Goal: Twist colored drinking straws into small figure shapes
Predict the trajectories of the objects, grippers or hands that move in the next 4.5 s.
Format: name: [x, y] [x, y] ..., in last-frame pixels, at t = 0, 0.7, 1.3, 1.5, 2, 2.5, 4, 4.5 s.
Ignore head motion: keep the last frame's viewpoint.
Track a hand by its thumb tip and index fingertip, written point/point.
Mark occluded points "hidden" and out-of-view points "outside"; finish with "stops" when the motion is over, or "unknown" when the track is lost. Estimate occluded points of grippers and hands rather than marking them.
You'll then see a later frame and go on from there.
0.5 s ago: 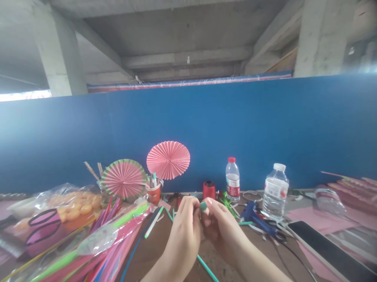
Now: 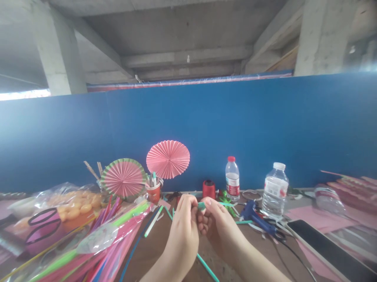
right hand: [204, 197]/[204, 208] [205, 199]/[205, 207] [205, 198]/[204, 207] [199, 204]/[202, 208] [198, 206]/[200, 209] [198, 209]/[201, 213] [200, 206]/[199, 206] [204, 209]/[203, 212]

